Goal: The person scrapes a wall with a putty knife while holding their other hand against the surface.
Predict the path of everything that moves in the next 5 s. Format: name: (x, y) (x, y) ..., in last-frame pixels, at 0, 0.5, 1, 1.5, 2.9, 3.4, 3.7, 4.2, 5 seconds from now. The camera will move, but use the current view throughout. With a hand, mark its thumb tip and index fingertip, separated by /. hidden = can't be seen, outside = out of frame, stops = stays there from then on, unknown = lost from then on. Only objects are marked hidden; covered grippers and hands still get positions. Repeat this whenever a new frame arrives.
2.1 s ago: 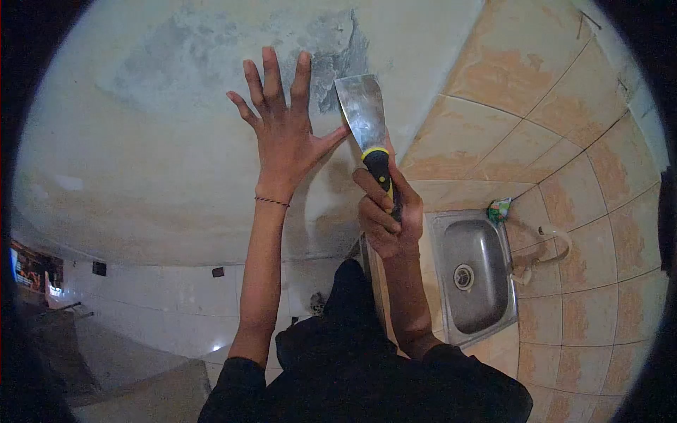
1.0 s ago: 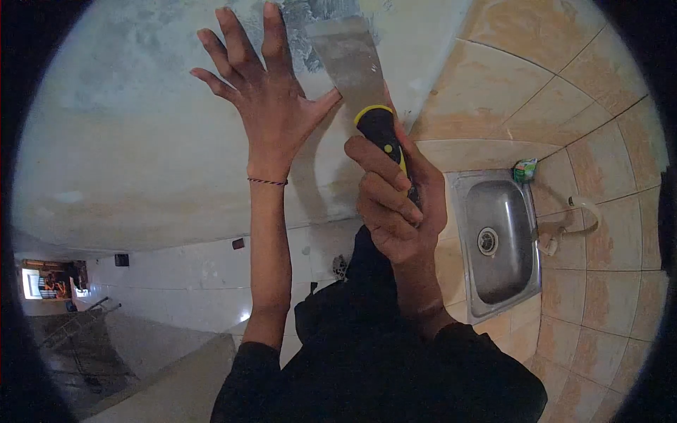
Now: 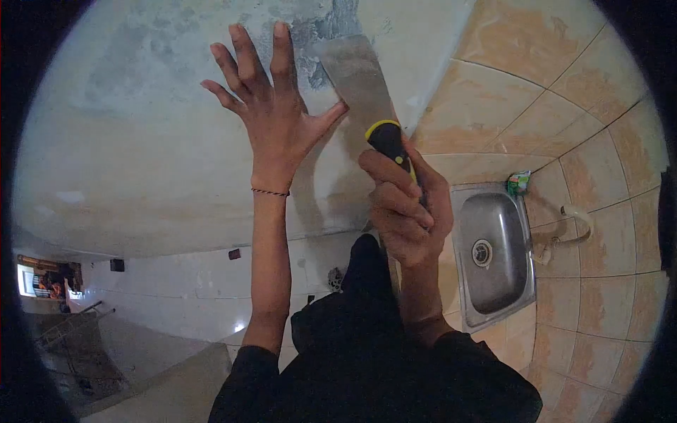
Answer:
putty knife with black and yellow handle: (381, 119) (381, 118) (384, 122) (383, 126) (389, 107) (369, 148) (376, 121) stops
right hand: (409, 141)/(404, 159) (408, 139)/(404, 159) (410, 141)/(407, 164) (410, 140)/(406, 165) (382, 153)/(381, 90) (386, 175)/(364, 126) (408, 139)/(377, 106) (406, 139)/(392, 145) (406, 140)/(395, 155)

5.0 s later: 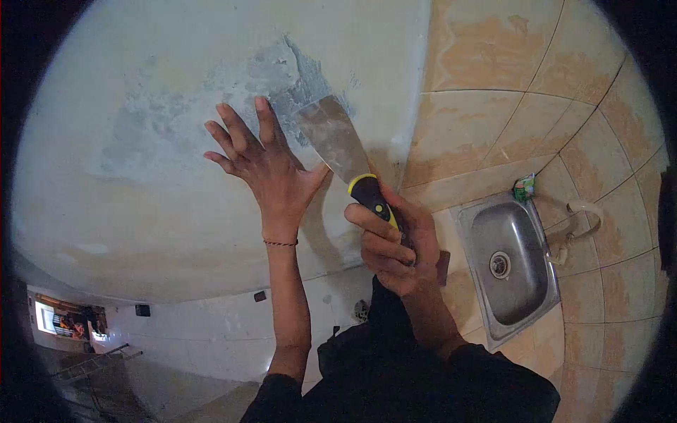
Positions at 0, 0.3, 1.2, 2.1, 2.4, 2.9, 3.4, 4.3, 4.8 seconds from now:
putty knife with black and yellow handle: (360, 172) (357, 174) (358, 173) (383, 153) (378, 182) (389, 208) (354, 186) (351, 174) (353, 176)
right hand: (388, 183)/(376, 202) (387, 185)/(371, 195) (388, 186)/(374, 203) (380, 188)/(371, 141) (387, 215)/(374, 175) (384, 240)/(399, 196) (388, 200)/(360, 178) (381, 192)/(358, 165) (381, 192)/(356, 169)

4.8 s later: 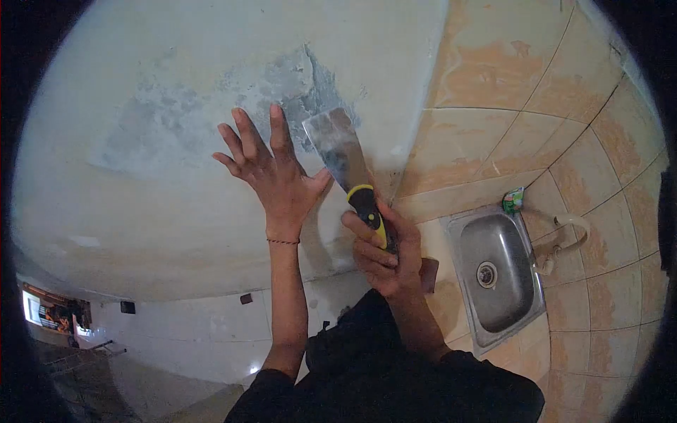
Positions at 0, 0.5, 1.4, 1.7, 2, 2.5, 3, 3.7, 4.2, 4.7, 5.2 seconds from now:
putty knife with black and yellow handle: (358, 183) (359, 181) (362, 179) (364, 178) (365, 181) (364, 181) (365, 181) (362, 179) (362, 179) (360, 174) (408, 168)
right hand: (383, 199)/(361, 177) (386, 201)/(365, 175) (388, 200)/(376, 202) (393, 198)/(380, 202) (394, 199)/(375, 198) (392, 202)/(372, 176) (392, 200)/(373, 177) (391, 199)/(370, 173) (390, 200)/(378, 201) (387, 192)/(374, 193) (397, 204)/(403, 160)

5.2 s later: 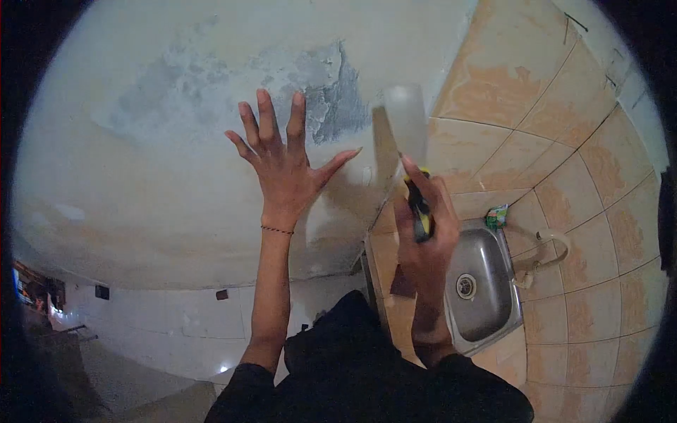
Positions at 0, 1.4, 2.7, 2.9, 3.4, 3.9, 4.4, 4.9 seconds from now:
putty knife with black and yellow handle: (415, 165) (399, 177) (386, 177) stops
right hand: (400, 198)/(411, 156) (418, 196)/(412, 163) (399, 198)/(399, 165) stops

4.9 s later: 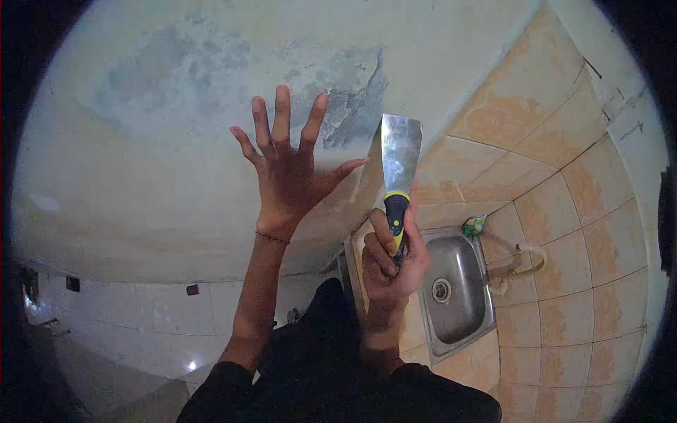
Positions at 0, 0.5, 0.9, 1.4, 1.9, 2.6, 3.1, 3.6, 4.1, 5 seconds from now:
putty knife with black and yellow handle: (397, 189) (394, 188) (396, 189) (397, 185) (402, 179) (406, 186) (387, 194) (382, 193) (380, 193) (386, 194)
right hand: (412, 212)/(407, 177) (408, 213)/(403, 180) (413, 211)/(406, 177) (411, 208)/(404, 173) (420, 204)/(412, 168) (389, 209)/(409, 174) (401, 215)/(395, 212) (406, 213)/(388, 181) (403, 214)/(387, 184) (409, 214)/(392, 181)

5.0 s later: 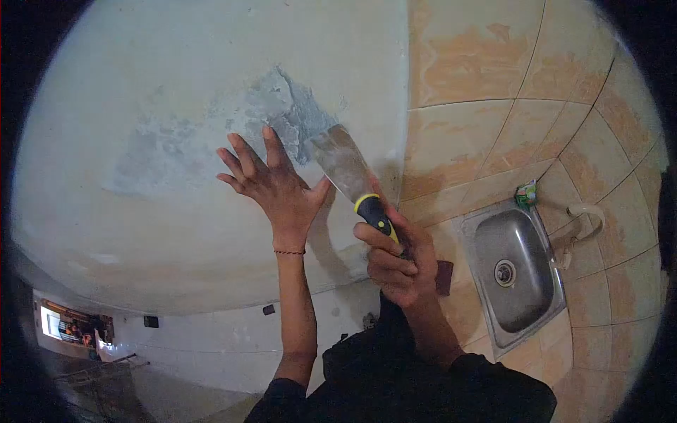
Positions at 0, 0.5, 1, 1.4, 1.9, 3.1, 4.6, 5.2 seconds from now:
putty knife with black and yellow handle: (364, 194) (362, 191) (371, 190) (371, 191) (372, 191) (372, 220) (371, 186) (378, 180)
right hand: (393, 208)/(369, 178) (392, 208)/(369, 181) (401, 203)/(385, 204) (400, 207)/(384, 204) (400, 207)/(390, 216) (402, 230)/(373, 202) (390, 199)/(382, 159) (399, 187)/(383, 159)

